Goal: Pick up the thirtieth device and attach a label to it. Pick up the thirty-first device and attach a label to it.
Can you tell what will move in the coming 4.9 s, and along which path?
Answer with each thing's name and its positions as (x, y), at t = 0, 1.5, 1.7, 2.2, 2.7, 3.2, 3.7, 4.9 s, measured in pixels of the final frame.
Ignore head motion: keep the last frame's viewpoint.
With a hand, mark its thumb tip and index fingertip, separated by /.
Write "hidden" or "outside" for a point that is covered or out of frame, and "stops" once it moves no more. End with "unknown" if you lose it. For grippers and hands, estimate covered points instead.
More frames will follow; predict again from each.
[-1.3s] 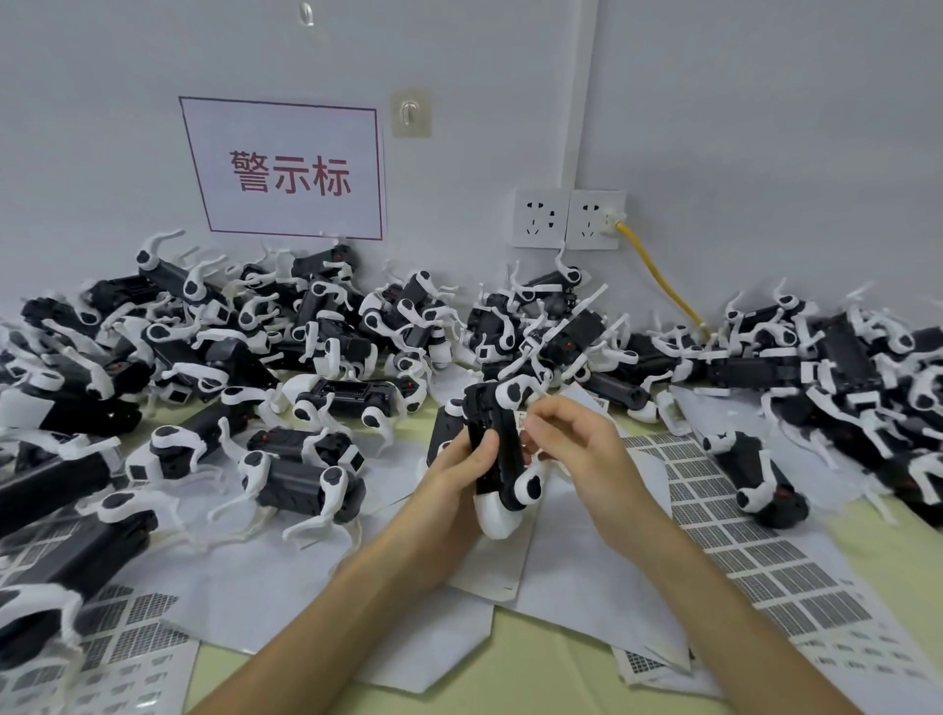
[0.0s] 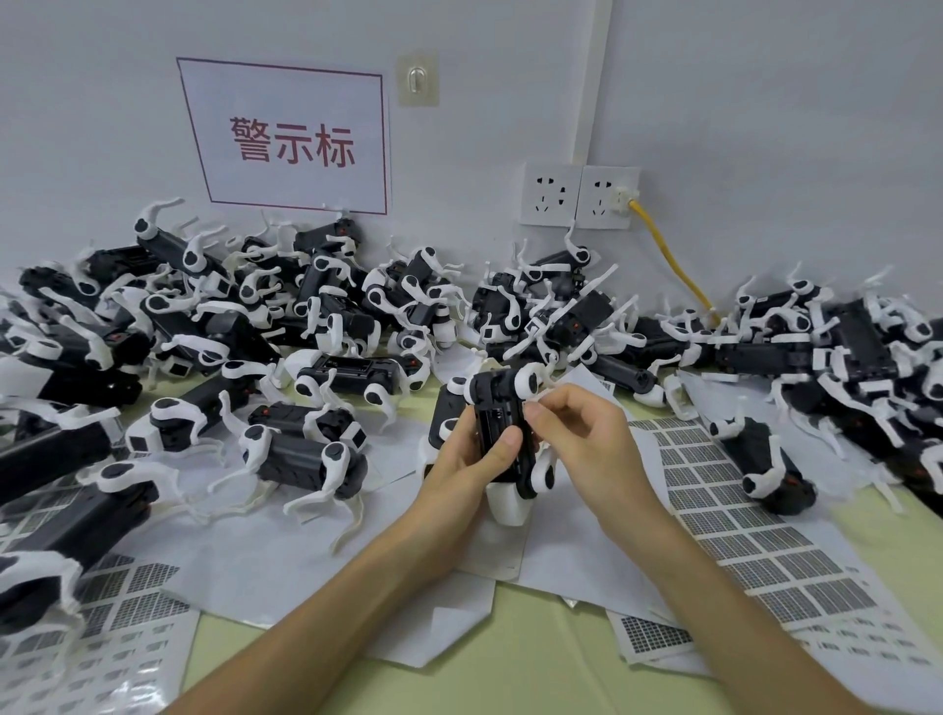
black and white robot dog toy: (504, 438) (498, 463) (522, 491) hidden hidden hidden hidden hidden
black and white robot dog toy: (446, 417) (446, 417) (446, 417) (446, 417) (439, 428) (416, 353) (439, 395) (502, 416)
narrow white label sheet: (498, 543) (498, 543) (498, 543) (498, 543) (500, 481) (498, 481) (493, 486) (506, 521)
left hand: (515, 430)/(521, 408) (521, 409)/(566, 441) (523, 422)/(569, 474) (472, 388)/(513, 405) (465, 431)/(465, 403) (426, 392)/(386, 335) (433, 399)/(459, 394) (496, 433)/(512, 431)
right hand: (525, 406)/(527, 423) (543, 433)/(516, 402) (563, 454)/(540, 436) (648, 354)/(622, 347) (543, 432)/(525, 429) (555, 428)/(544, 404) (542, 440)/(536, 396) (515, 441)/(529, 444)

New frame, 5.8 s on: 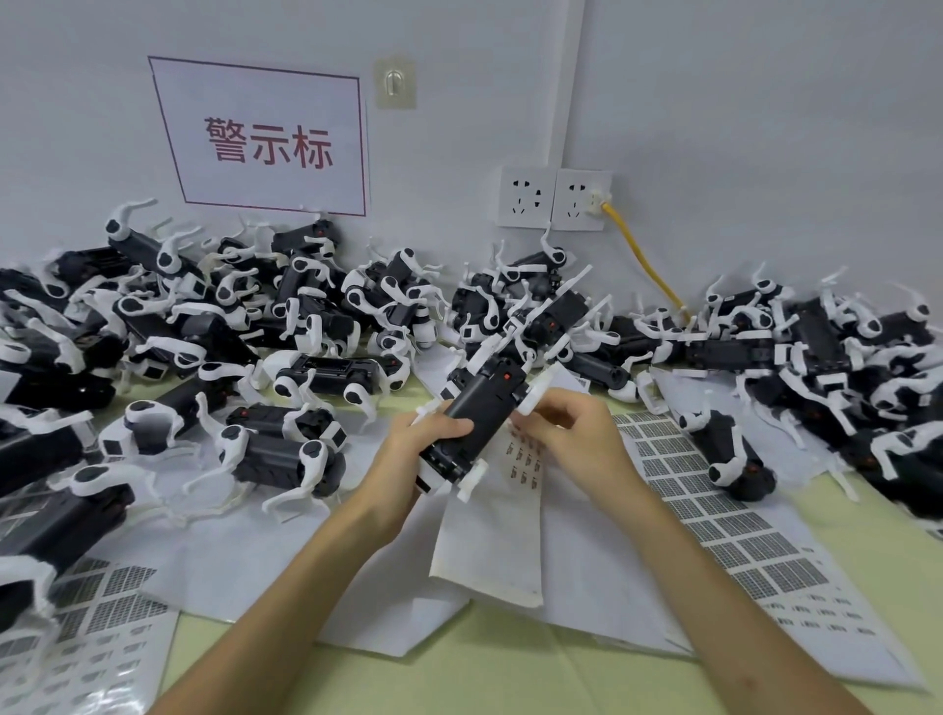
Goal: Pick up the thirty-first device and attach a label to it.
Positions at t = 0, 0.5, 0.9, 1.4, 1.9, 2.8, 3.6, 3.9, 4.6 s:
black and white robot dog toy: (477, 419) (479, 421) (476, 418) (477, 418) (439, 391) (471, 407) (472, 402) (443, 388) (474, 420)
narrow white label sheet: (494, 513) (494, 516) (496, 512) (496, 513) (480, 496) stops
left hand: (470, 427)/(470, 423) (470, 434)/(458, 433) (468, 432)/(468, 444) (469, 434)/(459, 436) (439, 397)/(453, 403) (461, 416)/(498, 415) (475, 422)/(480, 397) (482, 434)/(463, 388) (503, 443)/(490, 413)
right hand: (510, 415)/(507, 417) (522, 415)/(518, 422) (497, 426)/(500, 419) (500, 429)/(501, 428) (522, 413)/(520, 395) (520, 423)/(504, 413) (515, 412)/(517, 415) (518, 403)/(511, 397) (499, 407)/(496, 406)

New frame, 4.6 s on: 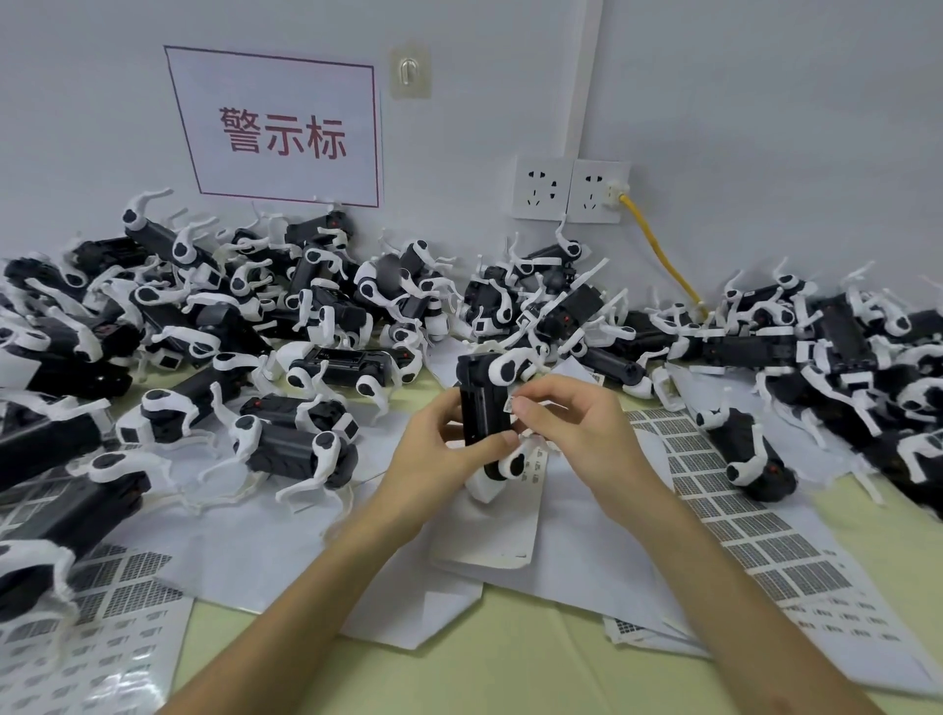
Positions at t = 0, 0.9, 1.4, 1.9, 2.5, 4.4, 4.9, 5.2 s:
black and white robot dog toy: (488, 414) (486, 421) (486, 422) (491, 412) (504, 425) hidden hidden hidden
left hand: (517, 437)/(504, 407) (521, 440)/(500, 410) (524, 442)/(500, 413) (517, 431)/(512, 409) (520, 441)/(529, 425) (431, 391)/(455, 414) unknown
right hand: (513, 402)/(510, 401) (513, 400)/(512, 405) (513, 405)/(516, 410) (520, 387)/(526, 423) (521, 398)/(525, 415) (586, 378)/(580, 345) (736, 330)/(770, 322) unknown

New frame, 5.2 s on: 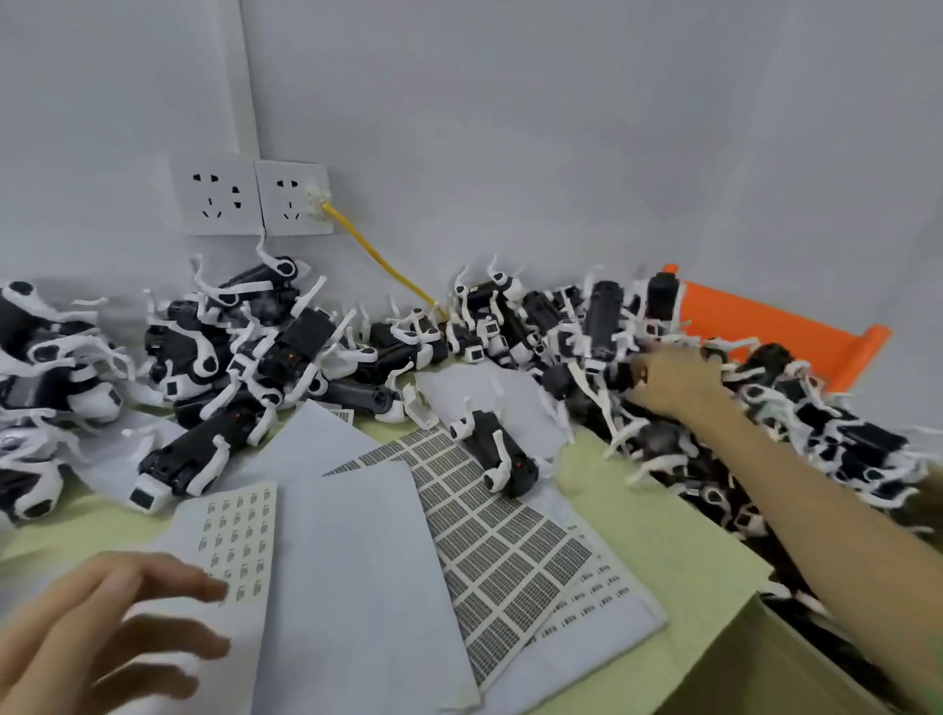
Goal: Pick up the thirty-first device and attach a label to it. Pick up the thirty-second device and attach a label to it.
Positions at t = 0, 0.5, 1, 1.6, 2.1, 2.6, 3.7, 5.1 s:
black and white robot dog toy: outside outside outside outside outside (102, 684) (110, 547) hidden
narrow white label sheet: (206, 604) (206, 604) (206, 604) (206, 604) (206, 604) (206, 604) hidden (254, 539)

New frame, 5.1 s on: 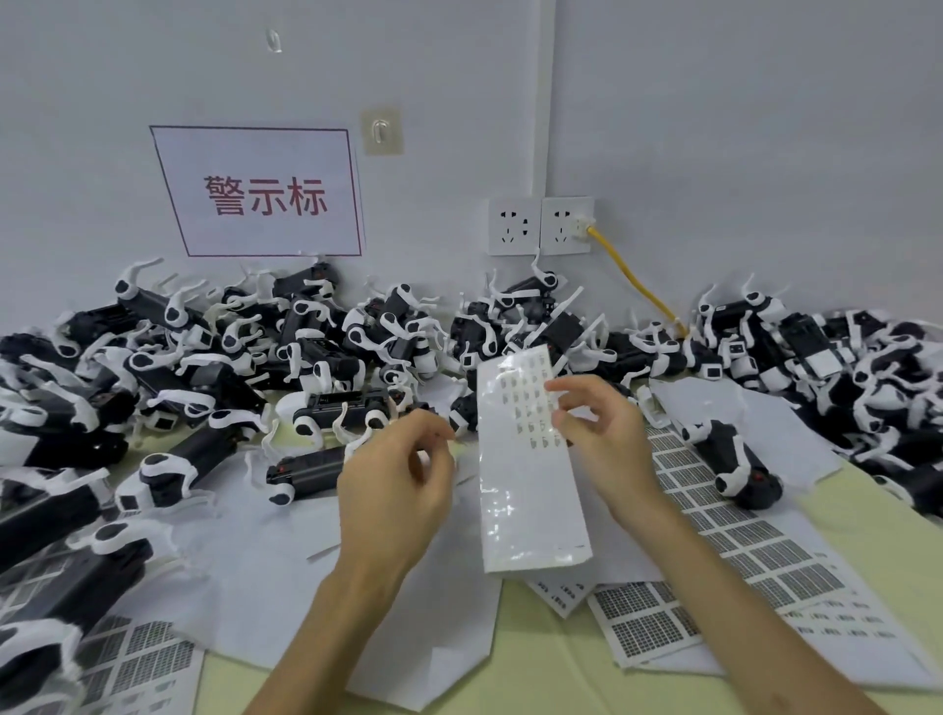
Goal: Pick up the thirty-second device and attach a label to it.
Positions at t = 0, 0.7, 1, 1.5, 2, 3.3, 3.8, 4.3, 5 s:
black and white robot dog toy: hidden hidden hidden (418, 424) (418, 424) (418, 424) (418, 424) (418, 424) (446, 417)
narrow white label sheet: (528, 460) (474, 432) (488, 439) (498, 475) (499, 462) (549, 518) stops
white backing paper sheet: (611, 538) (558, 388) (567, 411) (572, 468) (568, 476) (661, 513) stops
left hand: (435, 444)/(452, 445) (444, 418)/(458, 426) (480, 446)/(488, 414) (489, 452)/(500, 437) (486, 451)/(504, 434) (492, 454)/(500, 411) (493, 455)/(517, 406) (475, 458)/(510, 420) (417, 423)/(425, 407)
right hand: (553, 413)/(545, 388) (516, 424)/(513, 406) (485, 442)/(496, 407) (503, 436)/(504, 438) (507, 434)/(509, 424) (526, 432)/(514, 381) (527, 414)/(518, 384) (524, 415)/(524, 419) (522, 420)/(520, 419)

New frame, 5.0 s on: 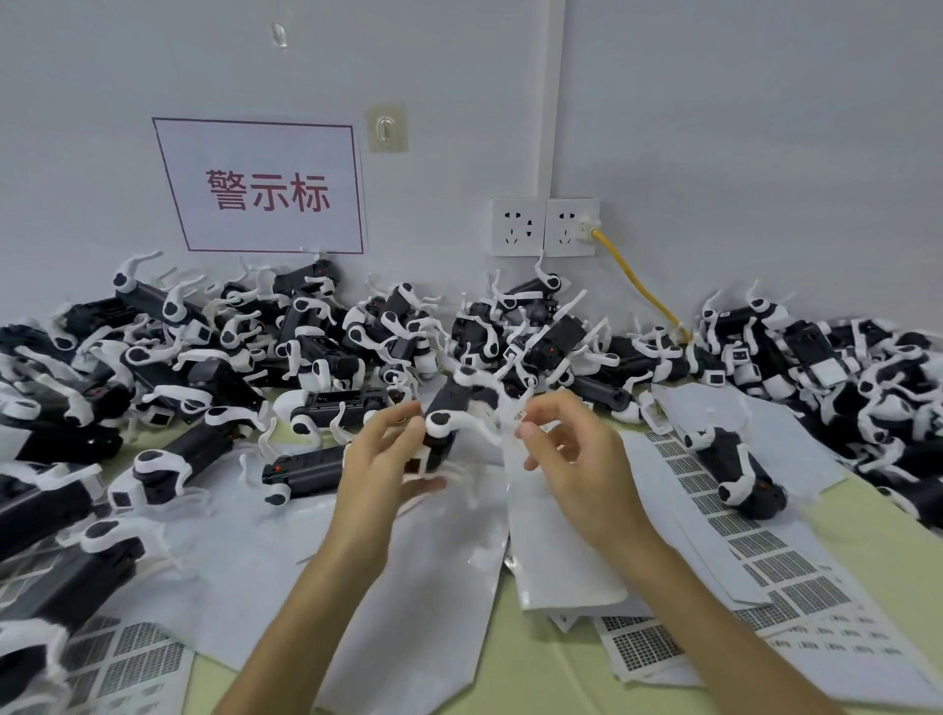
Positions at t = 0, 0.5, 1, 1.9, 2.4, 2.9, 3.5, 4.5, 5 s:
black and white robot dog toy: (446, 419) (475, 441) (459, 435) (481, 446) (482, 447) (482, 447) (497, 448) (468, 423) (549, 406)
left hand: (416, 424)/(425, 408) (485, 460)/(500, 445) (482, 442)/(467, 421) (497, 469)/(482, 425) (498, 474)/(482, 424) (497, 477)/(479, 425) (514, 472)/(497, 429) (461, 425)/(451, 421) (421, 416)/(438, 436)
right hand: (523, 423)/(522, 423) (512, 431)/(510, 436) (552, 406)/(548, 415) (508, 435)/(511, 447) (508, 434)/(516, 451) (510, 437)/(516, 454) (513, 430)/(516, 439) (549, 415)/(548, 400) (594, 385)/(578, 391)

